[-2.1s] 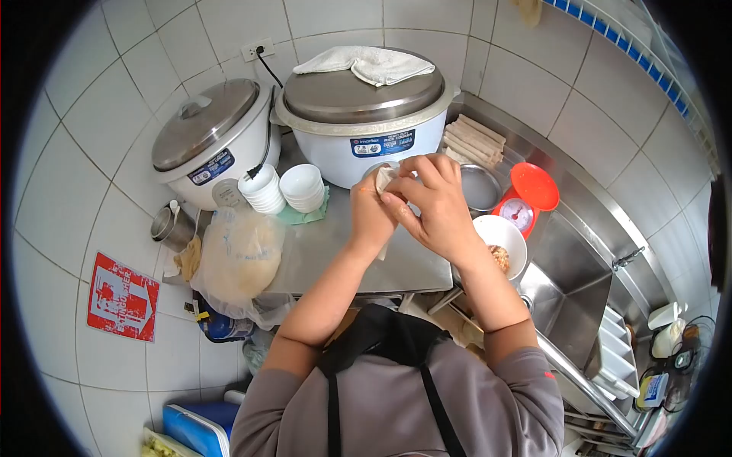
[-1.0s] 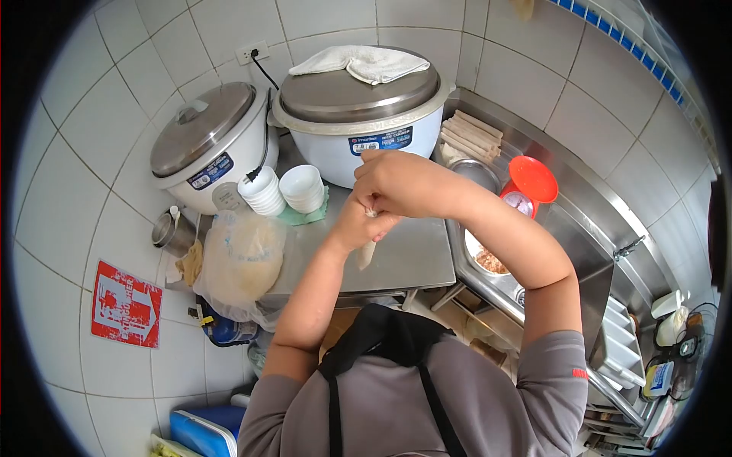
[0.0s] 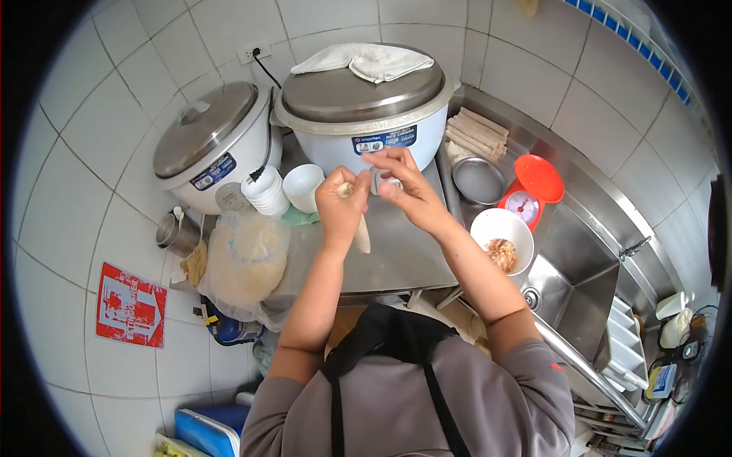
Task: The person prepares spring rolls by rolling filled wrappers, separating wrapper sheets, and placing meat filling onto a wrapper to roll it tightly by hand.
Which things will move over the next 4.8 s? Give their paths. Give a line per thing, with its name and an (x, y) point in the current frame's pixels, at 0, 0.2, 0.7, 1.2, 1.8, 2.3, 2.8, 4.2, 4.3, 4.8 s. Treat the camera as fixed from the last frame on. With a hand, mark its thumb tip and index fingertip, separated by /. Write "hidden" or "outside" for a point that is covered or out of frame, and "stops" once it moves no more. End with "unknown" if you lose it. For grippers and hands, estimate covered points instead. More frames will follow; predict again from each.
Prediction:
rolled spring roll: (356, 221) (367, 229) (387, 246) (396, 247) (394, 248) (394, 250) (398, 237) (492, 130) (491, 114) (475, 116)
left hand: (369, 180)/(357, 194) (342, 182)/(348, 190) (377, 254)/(368, 234) (367, 253)/(358, 236) (364, 256)/(346, 234) (365, 257)/(351, 234) (388, 249)/(378, 221) (387, 255)/(375, 236) (381, 264)/(368, 249) (386, 264)/(369, 250)
right hand: (377, 196)/(371, 162) (366, 250)/(362, 235) (397, 254)/(396, 237) (473, 191)/(487, 197) (362, 263)/(366, 247) (376, 264)/(382, 242) (419, 247)/(414, 226) (498, 151)/(499, 140) (498, 132)/(501, 125) (482, 119)/(481, 115)

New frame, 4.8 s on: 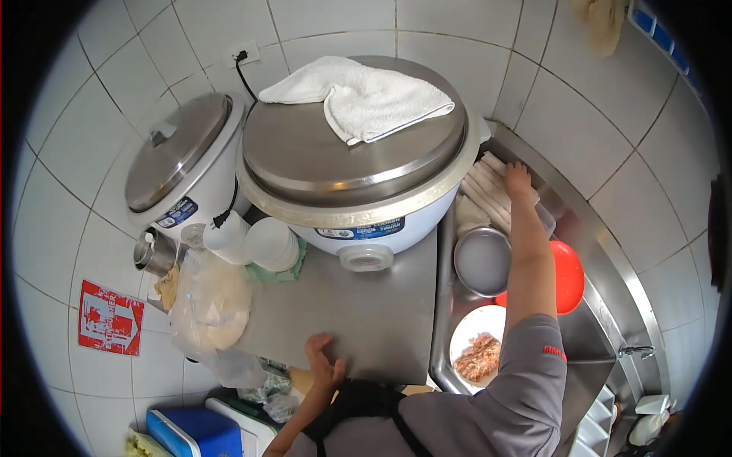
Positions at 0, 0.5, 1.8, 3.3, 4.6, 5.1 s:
rolled spring roll: (502, 169) (507, 186) stops
thin wrapper sheet: hidden hidden (223, 310) (366, 319) (344, 313) (380, 323)
left hand: (343, 359)/(328, 339) (324, 356)/(313, 338) (181, 313)/(182, 310) (323, 330)/(327, 315) (303, 335)/(299, 330) (361, 352)/(354, 324)
right hand: (509, 172)/(510, 166) (535, 140)/(545, 128) (216, 300)/(213, 277) (402, 335)/(400, 326) (363, 330)/(364, 320) (379, 338)/(383, 317)

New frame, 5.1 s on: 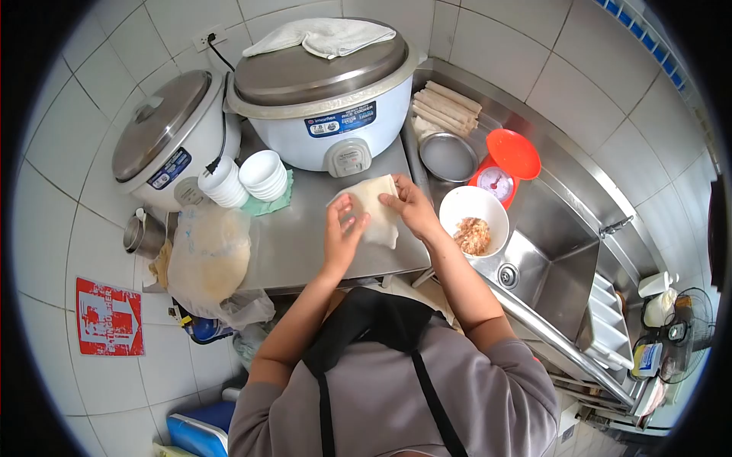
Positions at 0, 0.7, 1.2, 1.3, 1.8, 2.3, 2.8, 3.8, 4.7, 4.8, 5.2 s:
thin wrapper sheet: (374, 208) (457, 106) (427, 126) stops
thin wrapper sheet: hidden hidden hidden hidden (231, 263) (216, 272) (266, 254) (343, 229) (362, 226) stops
left hand: (366, 216)/(354, 197) (310, 237)/(311, 232) (220, 277)/(218, 276) (215, 274)/(212, 270) (236, 268)/(230, 268) (195, 262)/(195, 261) (224, 214)/(233, 211) (309, 241)/(304, 226) (451, 239)/(446, 227) stops
right hand: (379, 197)/(377, 183) (447, 95)/(445, 88) (417, 124)/(417, 121) (421, 122)/(418, 112) (427, 118)/(424, 115) (247, 279)/(241, 264) (298, 220)/(270, 216) (383, 223)/(381, 211) (456, 229)/(464, 223) (448, 230)/(453, 220) (443, 223)/(442, 221)

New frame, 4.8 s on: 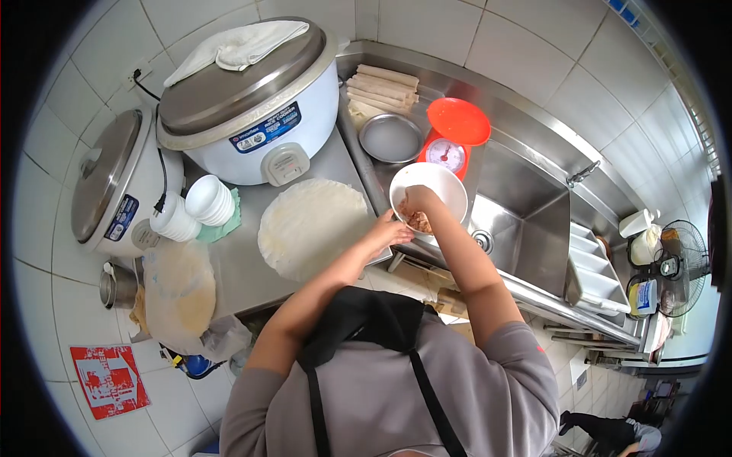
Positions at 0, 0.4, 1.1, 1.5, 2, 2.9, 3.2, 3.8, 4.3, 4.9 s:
portion of meat filling: hidden (411, 208) (469, 117) (462, 124) (464, 120) (458, 119) (466, 120) (466, 120) (453, 117) (356, 164)
left hand: (404, 223)/(399, 209) (403, 224)/(400, 207) (251, 257)/(271, 230) (237, 265)/(255, 232) (240, 261)/(257, 231) (240, 262)/(256, 231) (240, 263)/(255, 231) (239, 267)/(254, 234) (226, 303)/(232, 266) (241, 264)/(245, 245)
right hand: (405, 212)/(409, 201) (396, 208)/(395, 205) (461, 105)/(457, 105) (455, 117)/(458, 111) (467, 94)/(462, 89) (466, 125)/(479, 114) (488, 126)/(493, 120) (432, 164)/(423, 161) (450, 129)/(443, 116) (356, 174)/(340, 161)

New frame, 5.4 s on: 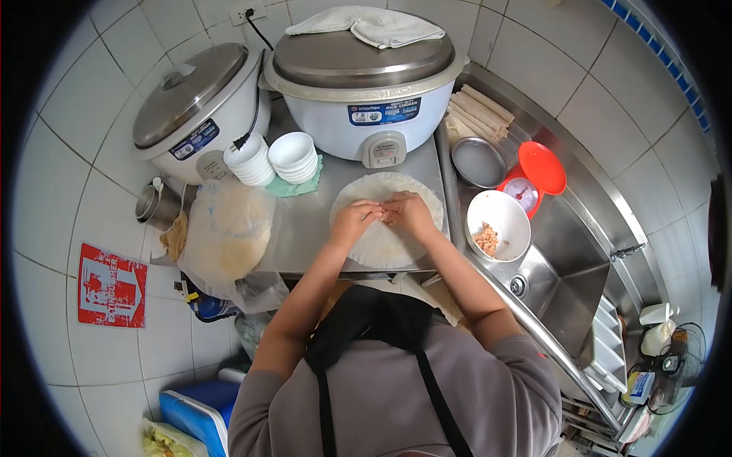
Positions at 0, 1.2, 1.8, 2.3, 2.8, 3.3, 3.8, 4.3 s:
portion of meat filling: (382, 213) (369, 217) (370, 218) (359, 222) (375, 218) (393, 218) (392, 221) (374, 221)
left hand: (380, 214)/(378, 208) (363, 231)/(366, 211) (368, 222)/(366, 211) (360, 228)/(359, 215) (373, 228)/(372, 214) (390, 222)/(390, 213) (413, 223)/(410, 215) (426, 219)/(421, 211)
right hand: (386, 218)/(382, 207) (378, 223)/(378, 213) (374, 224)/(376, 214) (370, 227)/(371, 218) (379, 225)/(381, 217) (398, 232)/(398, 212) (413, 231)/(414, 213) (422, 229)/(422, 211)

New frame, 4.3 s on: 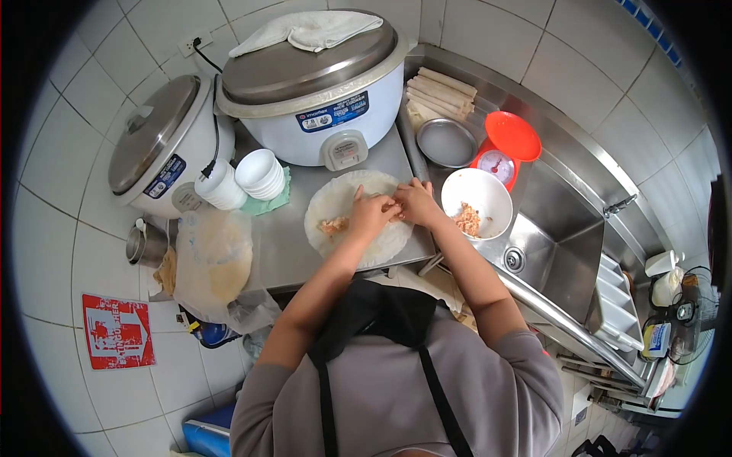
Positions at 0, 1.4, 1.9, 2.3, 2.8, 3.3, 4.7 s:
portion of meat filling: (347, 223) (354, 219) (367, 218) (356, 220) stops
left hand: (398, 211)/(392, 204) (352, 233)/(350, 216) (329, 228)/(331, 219) (331, 231)/(329, 218) (336, 235)/(334, 214) (364, 263)/(365, 249) (361, 245)/(361, 231)
right hand: (397, 221)/(394, 204) (368, 223)/(364, 216) (340, 230)/(337, 222) (389, 222)/(387, 205) (379, 225)/(378, 210) (404, 219)/(409, 205) (381, 234)/(385, 229)

